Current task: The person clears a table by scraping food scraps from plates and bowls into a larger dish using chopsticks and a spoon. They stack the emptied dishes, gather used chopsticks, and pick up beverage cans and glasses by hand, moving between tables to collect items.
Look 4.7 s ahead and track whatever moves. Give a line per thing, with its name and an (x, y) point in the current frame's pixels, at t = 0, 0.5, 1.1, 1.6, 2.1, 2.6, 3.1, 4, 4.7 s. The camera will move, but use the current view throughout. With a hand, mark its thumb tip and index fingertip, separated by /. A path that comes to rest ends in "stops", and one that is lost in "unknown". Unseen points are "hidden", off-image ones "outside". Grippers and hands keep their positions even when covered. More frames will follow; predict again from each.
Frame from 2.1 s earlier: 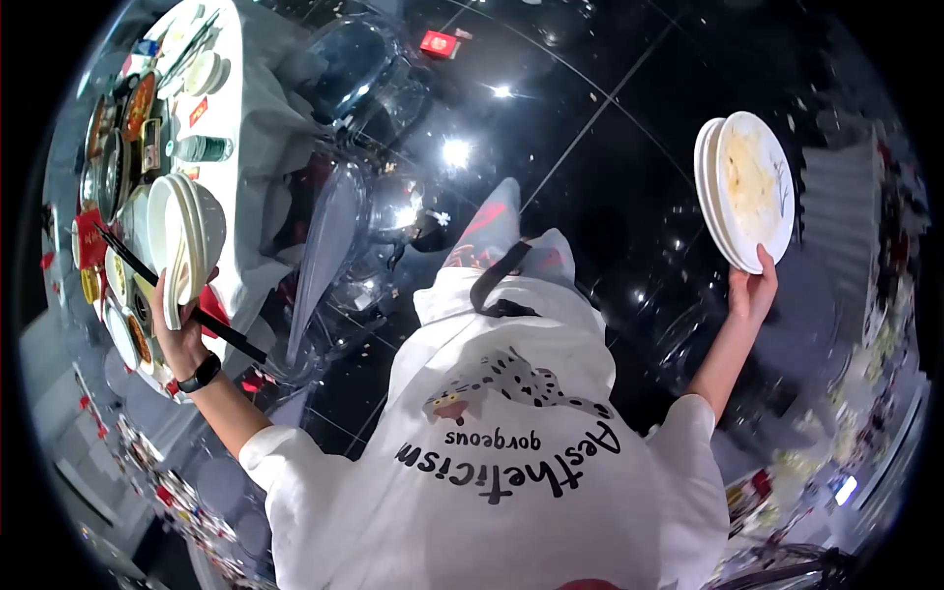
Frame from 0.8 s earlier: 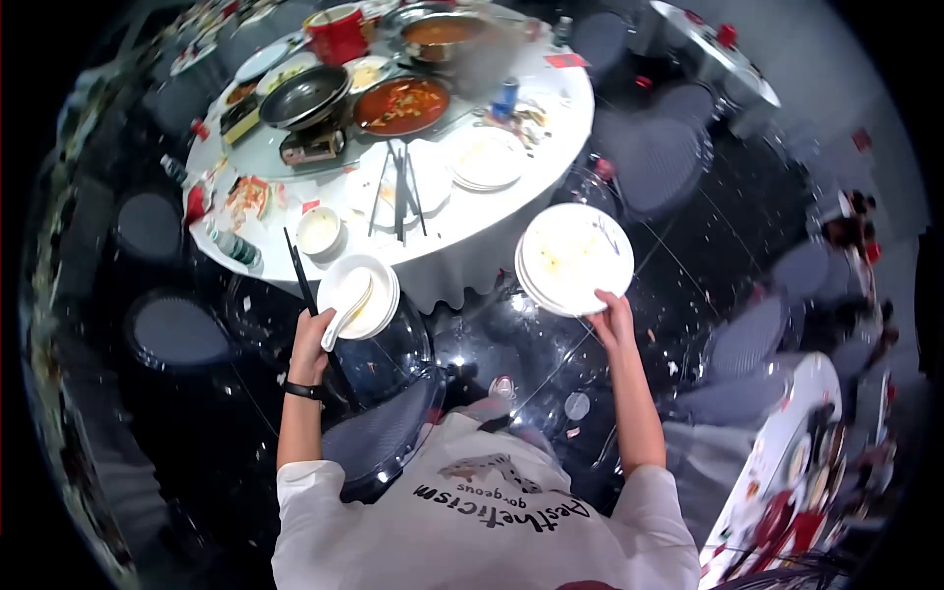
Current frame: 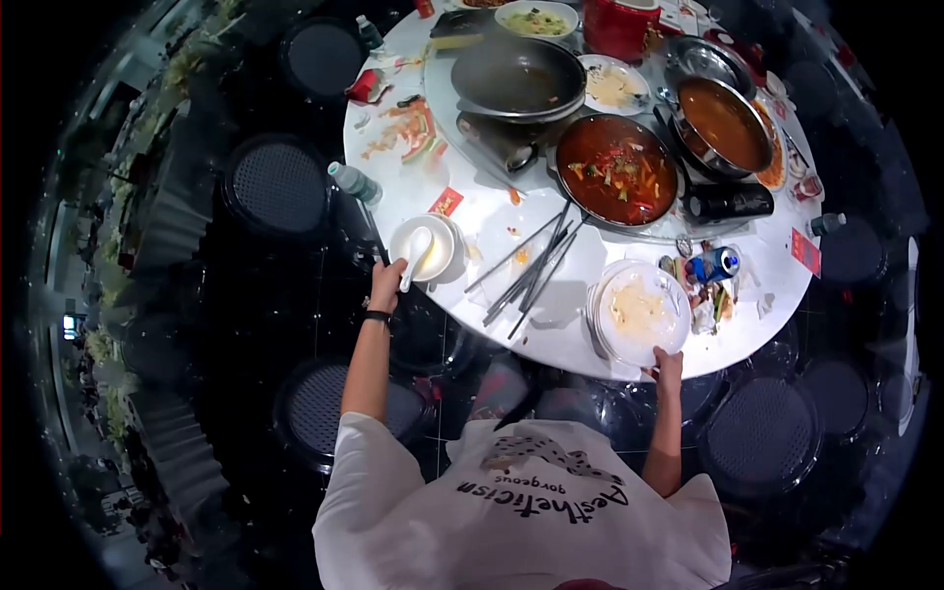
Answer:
white ceramic spoon: (416, 252) (434, 247) (434, 247) (430, 237) (439, 243) (449, 249) (462, 257) hidden hidden
black chopsticks: (379, 251) (400, 226) (539, 232) (536, 260) stops
single black chopstick: (513, 254) (513, 254) (513, 254) (513, 254) (494, 247) (538, 234) hidden hidden hidden
blue drink can: (712, 265) (712, 265) (712, 265) (712, 265) (712, 265) (712, 265) (715, 264) (467, 181) (467, 182)
left hand: (403, 264)/(405, 259) (420, 231)/(405, 228) (539, 247)/(533, 225) (440, 254)/(435, 233) (503, 249)/(510, 227) (533, 253)/(528, 230) (453, 271)/(454, 256) (275, 476)/(272, 467) (199, 355)/(200, 346)
right hand: (656, 347)/(664, 345) (651, 340)/(662, 345) (634, 330)/(648, 320) (579, 291)/(582, 279) (600, 311)/(603, 303) (656, 347)/(662, 340) (709, 269)/(751, 262) (444, 190)/(456, 143) (222, 312)/(225, 288)

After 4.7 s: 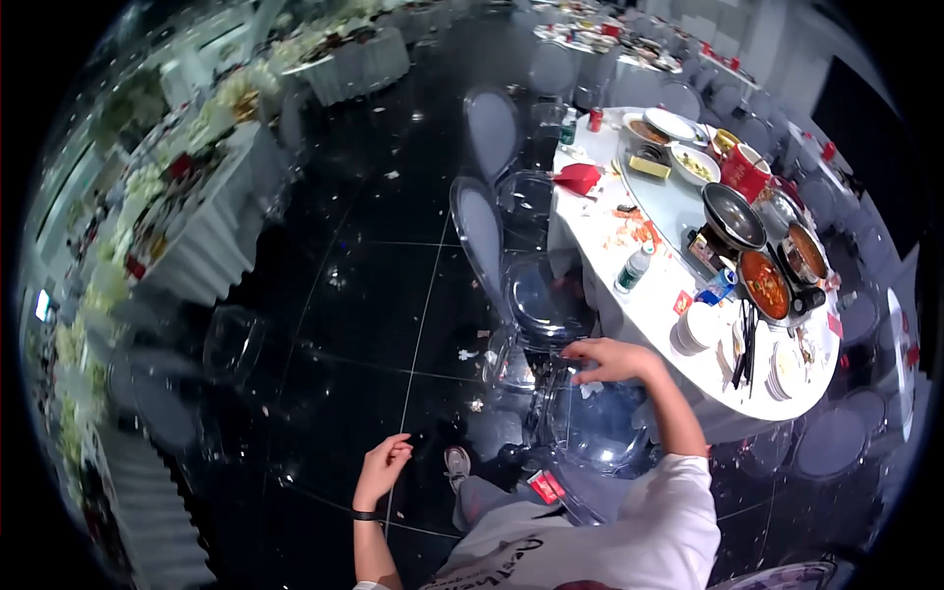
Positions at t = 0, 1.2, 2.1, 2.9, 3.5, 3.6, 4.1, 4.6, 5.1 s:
red drink can: (596, 119) (596, 119) (598, 123) (600, 101) (605, 153) (606, 191) (632, 238) stops
red drink can: hidden (656, 108) (656, 108) (660, 105) (646, 87) (641, 98) (630, 129) (624, 164) (619, 177)
left hand: (407, 450)/(406, 435) (390, 121)/(393, 120) (512, 67)/(515, 68) (655, 107)/(663, 107) (639, 88)/(657, 87) (632, 96)/(652, 99) (618, 127)/(638, 131) (609, 120)/(633, 118) (617, 86)/(625, 85)
right hand: (579, 375)/(569, 342) (489, 82)/(492, 84) (590, 111)/(597, 121) (601, 89)/(603, 92) (610, 135)/(609, 133) (613, 170)/(611, 171) (638, 211)/(638, 213) (621, 166)/(634, 171) (633, 185)/(648, 186)

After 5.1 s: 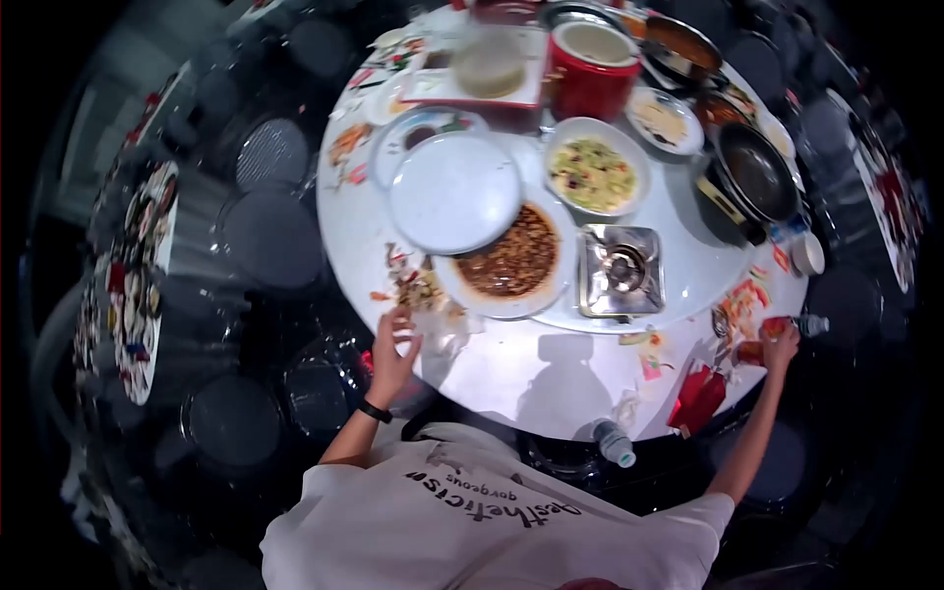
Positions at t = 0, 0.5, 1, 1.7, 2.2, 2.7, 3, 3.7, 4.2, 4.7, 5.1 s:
clear plastic chair: (280, 243) (274, 243) (275, 239) (272, 233) (267, 214) (263, 222) (270, 174) stops
left hand: (422, 339)/(406, 311) (220, 266)/(215, 269) (200, 225)/(208, 220) (211, 213)/(209, 209) (216, 205)/(210, 203) (213, 204)/(210, 204) (210, 207)/(209, 206) (96, 213)/(97, 201) (123, 144)/(127, 133) (226, 62)/(231, 62) (262, 24)/(268, 25)
right hand: (771, 334)/(786, 317) (423, 271)/(426, 244) (407, 329)/(414, 327) (324, 218)/(327, 219) (255, 196)/(257, 198) (282, 131)/(287, 129) (253, 171)/(257, 167) (184, 150)/(190, 144) (219, 88)/(225, 87) (269, 48)/(274, 51) (287, 40)/(284, 43)

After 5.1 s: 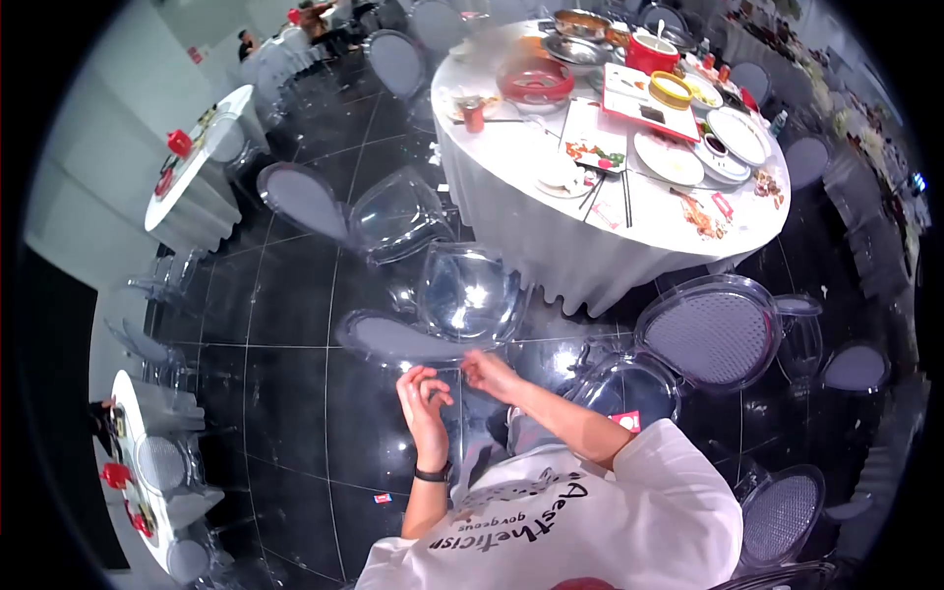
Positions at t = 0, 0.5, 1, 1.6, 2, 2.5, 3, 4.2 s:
bunch of black chopsticks: (627, 196) (627, 196) (626, 191) (654, 198) (654, 204) (595, 168) (618, 145) (596, 186)
white ceramic spoon: hidden hidden hidden (556, 174) (567, 170) (585, 157) (600, 138) (589, 178)
clear drinking glass: hidden hidden (529, 141) (529, 141) (529, 141) (529, 141) (526, 130) (501, 138)
left hand: (409, 385)/(421, 369) (520, 205)/(520, 203) (588, 207)/(587, 206) (573, 179)/(569, 193) (577, 171)/(591, 181) (592, 171)/(592, 182) (536, 117)/(515, 97) (540, 179)/(541, 176)
right hand: (470, 344)/(465, 360) (565, 254)/(562, 257) (626, 198)/(630, 196) (648, 203)/(646, 211) (658, 207)/(661, 214) (593, 173)/(593, 180) (603, 152)/(605, 155) (584, 185)/(592, 195)

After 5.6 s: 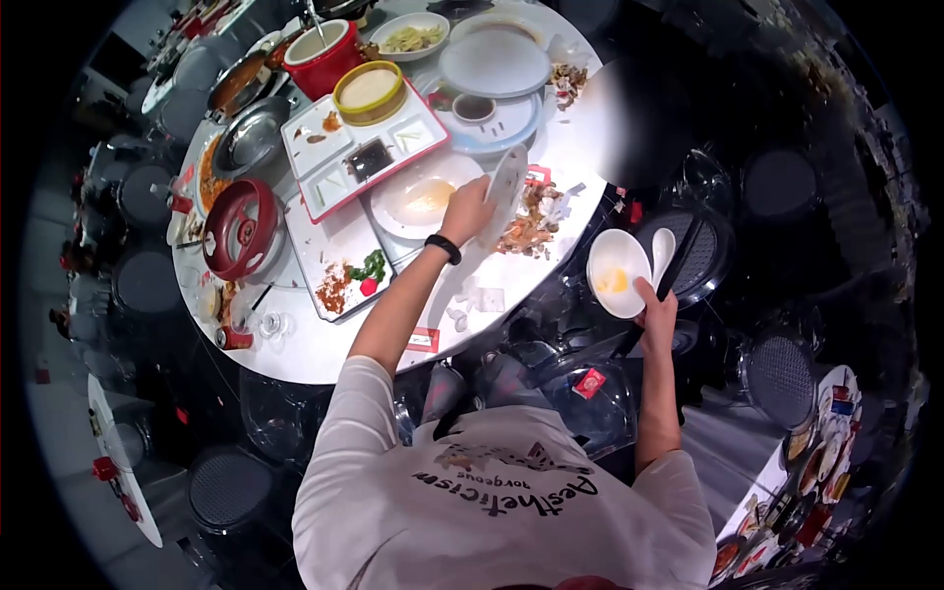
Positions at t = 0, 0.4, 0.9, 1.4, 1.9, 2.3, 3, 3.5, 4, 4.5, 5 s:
bunch of black chopsticks: (662, 288) (646, 250) (387, 367) outside outside (200, 567) (127, 422) (137, 395) (161, 290) (168, 242) (165, 249)
white ceramic spoon: (662, 254) (635, 216) (367, 353) outside outside (194, 570) (120, 407) (134, 382) (160, 276) (168, 232) (165, 237)
small white bowl: (619, 273) (594, 243) (381, 416) outside outside (214, 581) (122, 421) (138, 378) (159, 282) (170, 227) (169, 230)
white plate with blue motif: (501, 196) (504, 206) (296, 488) outside outside outside (118, 420) (161, 307) (182, 281) stops
left hand: (487, 206)/(485, 196) (476, 230)/(476, 214) (301, 513)/(292, 495) outside outside outside (117, 430)/(119, 423) (149, 316)/(155, 309) (154, 258)/(160, 259) (165, 228)/(167, 222) (182, 212)/(187, 208)
right hand: (642, 280)/(641, 282) (615, 245)/(618, 249) (388, 402)/(391, 391) outside outside (204, 575)/(203, 569) (123, 422)/(125, 417) (135, 386)/(139, 387) (157, 288)/(163, 289) (164, 241)/(166, 244) (162, 249)/(163, 250)

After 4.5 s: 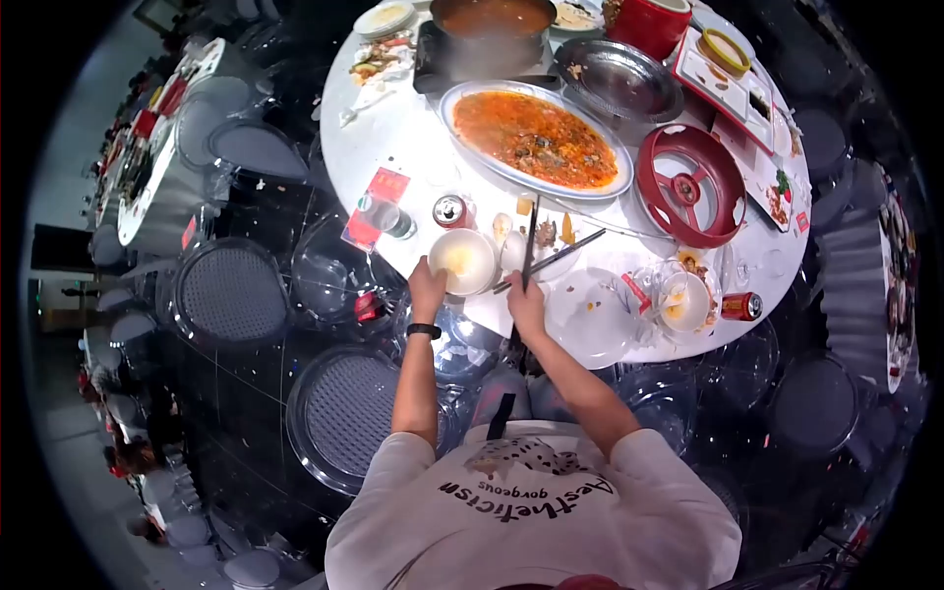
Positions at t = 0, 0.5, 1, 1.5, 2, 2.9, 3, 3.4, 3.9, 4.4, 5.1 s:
bunch of black chopsticks: (527, 268) (570, 269) (503, 273) (635, 316) (727, 324) (617, 241) (619, 191) (557, 138) (550, 254) (514, 268) (598, 275)
white ceramic spoon: (513, 252) (558, 248) (475, 271) (473, 276) (473, 276) (473, 276) (473, 276) (473, 276) (463, 296) (462, 276) (466, 280)
small white bowl: (463, 261) (465, 266) (465, 266) (465, 266) (465, 266) (465, 266) (465, 266) (465, 266) (453, 282) (450, 267) (453, 271)
small white bowl: (463, 267) (463, 267) (463, 267) (463, 267) (463, 267) (463, 267) (463, 267) (463, 267) (453, 287) (450, 271) (453, 275)
white ceramic spoon: (501, 230) (507, 217) (454, 263) (461, 277) (461, 277) (461, 277) (461, 277) (461, 277) (449, 300) (448, 272) (453, 279)
small white bowl with sauce: (683, 301) (683, 301) (683, 301) (683, 301) (698, 311) (578, 239) (584, 201) (568, 126) (522, 271) (451, 276) (453, 278)
white ceramic spoon: (676, 301) (676, 301) (676, 301) (676, 301) (687, 311) (453, 281) (447, 280) (458, 284) (439, 306) (437, 276) (443, 277)
pair of black chopsticks: (553, 258) (553, 258) (553, 258) (553, 258) (553, 258) (553, 258) (553, 258) (553, 258) (553, 258) (553, 258) (594, 258)
left hand: (444, 269)/(432, 262) (500, 215)/(503, 207) (460, 253)/(454, 249) (435, 273)/(425, 266) (428, 278)/(418, 272) (452, 302)/(466, 320) (441, 295)/(459, 317) (438, 288)/(434, 287) (428, 290)/(431, 270) (431, 280)/(424, 264) (520, 275)/(516, 278)
right hand: (515, 273)/(507, 282) (558, 275)/(546, 281) (501, 287)/(505, 300) (620, 308)/(625, 302) (712, 324)/(713, 323) (603, 248)/(608, 244) (610, 212)/(615, 205) (571, 133)/(546, 114) (543, 262)/(548, 246) (503, 271)/(515, 269) (591, 274)/(598, 283)

